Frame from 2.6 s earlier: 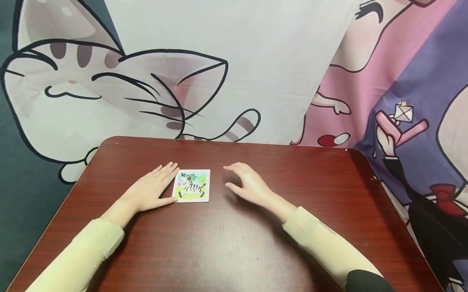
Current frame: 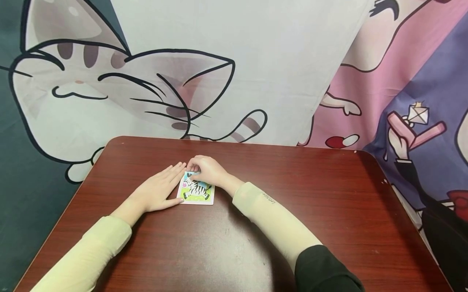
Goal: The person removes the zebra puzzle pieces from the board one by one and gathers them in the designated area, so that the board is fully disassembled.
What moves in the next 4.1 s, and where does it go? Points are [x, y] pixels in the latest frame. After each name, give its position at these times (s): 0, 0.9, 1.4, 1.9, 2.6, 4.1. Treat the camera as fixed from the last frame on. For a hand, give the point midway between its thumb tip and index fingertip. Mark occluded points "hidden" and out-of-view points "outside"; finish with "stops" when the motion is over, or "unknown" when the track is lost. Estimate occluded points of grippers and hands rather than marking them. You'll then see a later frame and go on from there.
blue corner puzzle piece with zebra head: [189, 176] [201, 165] [224, 169] [233, 173] [234, 175] [233, 177]
right hand: [187, 175] [202, 163] [225, 166] [233, 170] [235, 172] [205, 171]

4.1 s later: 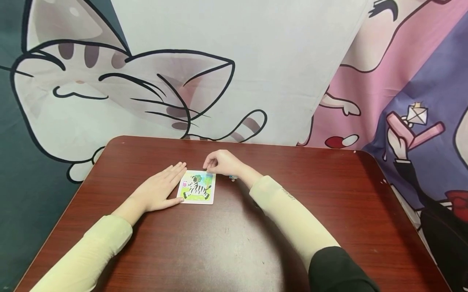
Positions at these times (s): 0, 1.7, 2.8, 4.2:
right hand: [205, 171] [192, 178] [193, 179] [192, 175]

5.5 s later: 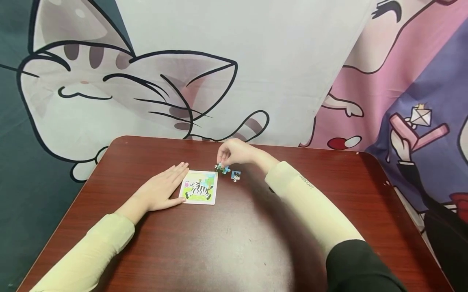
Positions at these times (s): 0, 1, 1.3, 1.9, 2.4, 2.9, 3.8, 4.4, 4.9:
blue edge puzzle piece with dark green tree: [222, 169] [253, 174] stops
right hand: [219, 165] [251, 172] [253, 173] [253, 174] [252, 171] [238, 165] [209, 173] [204, 178] [204, 181]

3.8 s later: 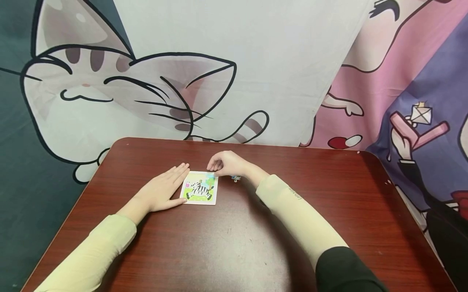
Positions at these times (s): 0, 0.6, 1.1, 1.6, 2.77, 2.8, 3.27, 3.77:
blue and light green corner puzzle piece: [210, 179] [210, 179] [210, 178] [209, 178] [210, 177] [210, 177] [210, 178] [218, 169]
right hand: [210, 173] [205, 179] [205, 182] [205, 182] [207, 181] [207, 181] [208, 175] [216, 167]

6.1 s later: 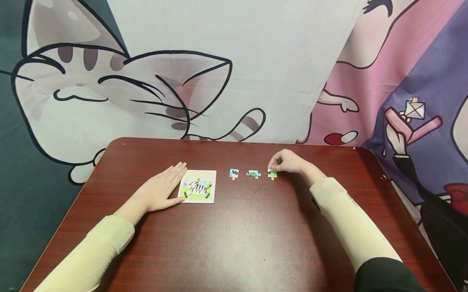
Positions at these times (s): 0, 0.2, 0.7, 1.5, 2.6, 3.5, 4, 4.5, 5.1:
right hand: [271, 171] [271, 171] [271, 172] [263, 167] [212, 177] [193, 185] [187, 183] stops

